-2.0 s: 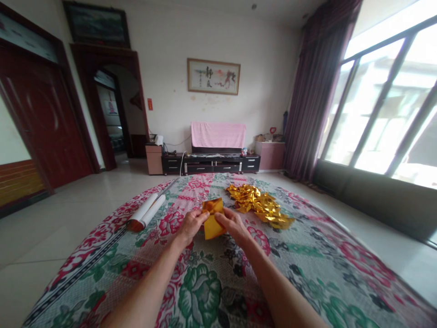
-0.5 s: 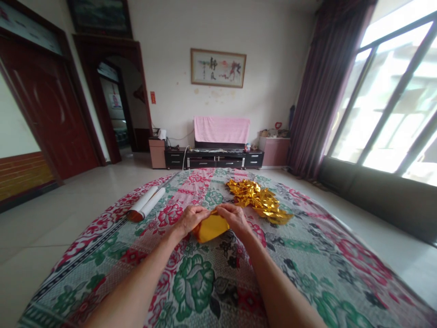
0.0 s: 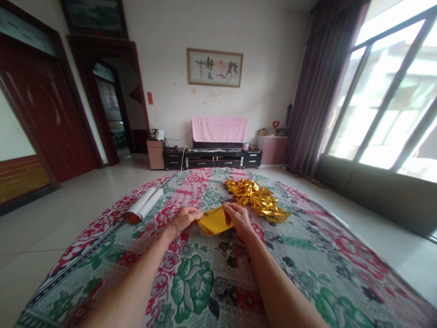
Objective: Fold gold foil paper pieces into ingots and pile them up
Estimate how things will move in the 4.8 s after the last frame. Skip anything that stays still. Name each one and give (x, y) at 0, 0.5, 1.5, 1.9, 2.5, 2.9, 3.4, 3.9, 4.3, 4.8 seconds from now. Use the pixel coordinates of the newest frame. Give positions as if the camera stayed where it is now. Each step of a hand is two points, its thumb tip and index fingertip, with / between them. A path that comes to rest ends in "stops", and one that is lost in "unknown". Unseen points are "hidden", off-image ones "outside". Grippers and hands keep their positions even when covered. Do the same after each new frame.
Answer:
gold foil paper sheet: (215, 221) (217, 212) (215, 224) (213, 222) (215, 219) stops
left hand: (204, 215)/(203, 219) (198, 212)/(201, 198) (202, 226)/(209, 228) (206, 224)/(209, 225) (204, 219)/(206, 224) (205, 217)/(207, 218) (205, 217)/(207, 210) (207, 217)/(210, 218) stops
right hand: (224, 205)/(222, 212) (231, 203)/(228, 203) (227, 217)/(221, 212) (223, 219)/(222, 227) (226, 217)/(222, 217) (226, 216)/(222, 217) (227, 217)/(223, 218) (227, 217)/(224, 213) (229, 217)/(223, 213) (229, 217)/(223, 217)

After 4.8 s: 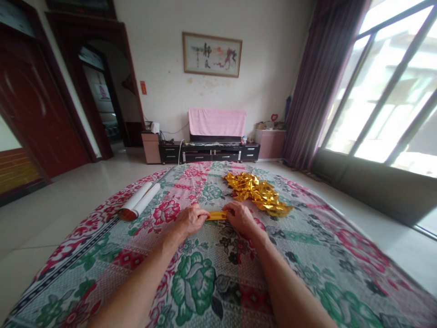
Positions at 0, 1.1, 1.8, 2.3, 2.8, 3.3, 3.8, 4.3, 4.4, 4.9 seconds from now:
left hand: (205, 215)/(209, 216) (205, 214)/(209, 216) (202, 216)/(205, 214) (201, 216)/(206, 214) (201, 217)/(205, 215) (200, 216)/(204, 215) (200, 217)/(205, 215) (200, 218)/(204, 215) (200, 217)/(205, 215) (198, 216)/(205, 204)
right hand: (230, 212)/(223, 212) (229, 212)/(224, 215) (229, 213)/(224, 215) (231, 213)/(224, 216) (232, 214)/(224, 215) (212, 215)/(224, 215) (227, 216)/(224, 215) (236, 215)/(228, 215) (236, 213)/(228, 211) (227, 216)/(228, 214)

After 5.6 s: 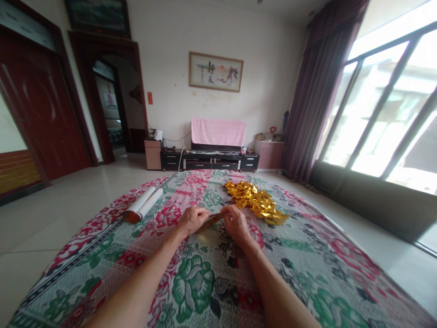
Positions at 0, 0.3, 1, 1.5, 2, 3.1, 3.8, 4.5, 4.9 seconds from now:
gold foil paper sheet: (212, 220) (210, 222) (207, 210) (217, 207) (219, 210) (216, 207) (214, 205) (215, 206) (211, 207)
left hand: (209, 213)/(209, 220) (212, 220)/(216, 222) (208, 212)/(206, 206) (202, 209)/(199, 195) (211, 217)/(216, 215) (209, 214)/(209, 214) (208, 211)/(207, 212) (208, 211)/(208, 207) (206, 209)/(204, 205)
right hand: (228, 214)/(222, 214) (225, 213)/(219, 212) (216, 218)/(217, 204) (232, 210)/(231, 202) (231, 211)/(229, 203) (229, 207)/(229, 202) (224, 211)/(222, 212) (223, 210)/(222, 209) (220, 214)/(217, 214)

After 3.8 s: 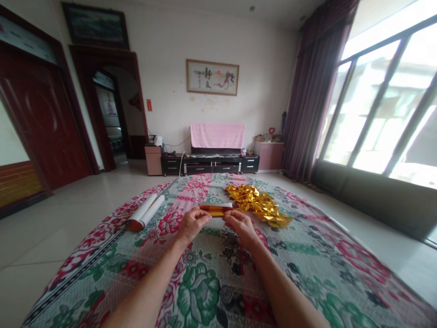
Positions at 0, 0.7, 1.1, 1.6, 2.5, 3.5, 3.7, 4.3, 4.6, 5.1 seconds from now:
gold foil paper sheet: (216, 210) (217, 212) (213, 212) (214, 217) (215, 220) (217, 221) (217, 222) (220, 229) (221, 231) (223, 227)
left hand: (210, 216)/(210, 218) (210, 217)/(210, 213) (208, 214)/(206, 210) (211, 218)/(212, 212) (212, 215)/(215, 207) (215, 215)/(218, 207) (215, 215)/(218, 208) (220, 219)/(222, 216) (221, 221)/(223, 217) (221, 224)/(225, 228)
right hand: (226, 216)/(225, 217) (225, 215)/(224, 214) (222, 219)/(220, 219) (222, 218)/(219, 210) (217, 218)/(214, 217) (219, 208)/(216, 209) (219, 209)/(216, 209) (222, 207)/(218, 208) (221, 209)/(219, 214) (225, 204)/(223, 209)

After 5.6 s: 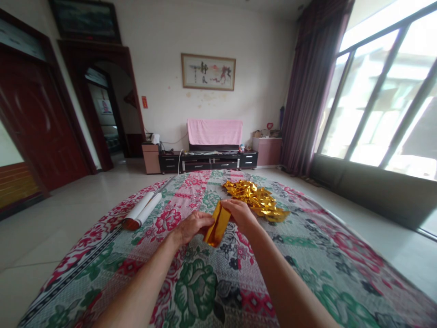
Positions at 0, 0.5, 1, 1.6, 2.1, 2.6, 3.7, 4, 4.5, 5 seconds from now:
left hand: (216, 222)/(214, 229) (216, 223)/(215, 229) (217, 223)/(215, 229) (215, 221)/(217, 229) (215, 223)/(217, 230) (216, 222)/(216, 231) (216, 225)/(217, 234) (217, 224)/(215, 234) (217, 224)/(214, 234) (218, 227)/(219, 213)

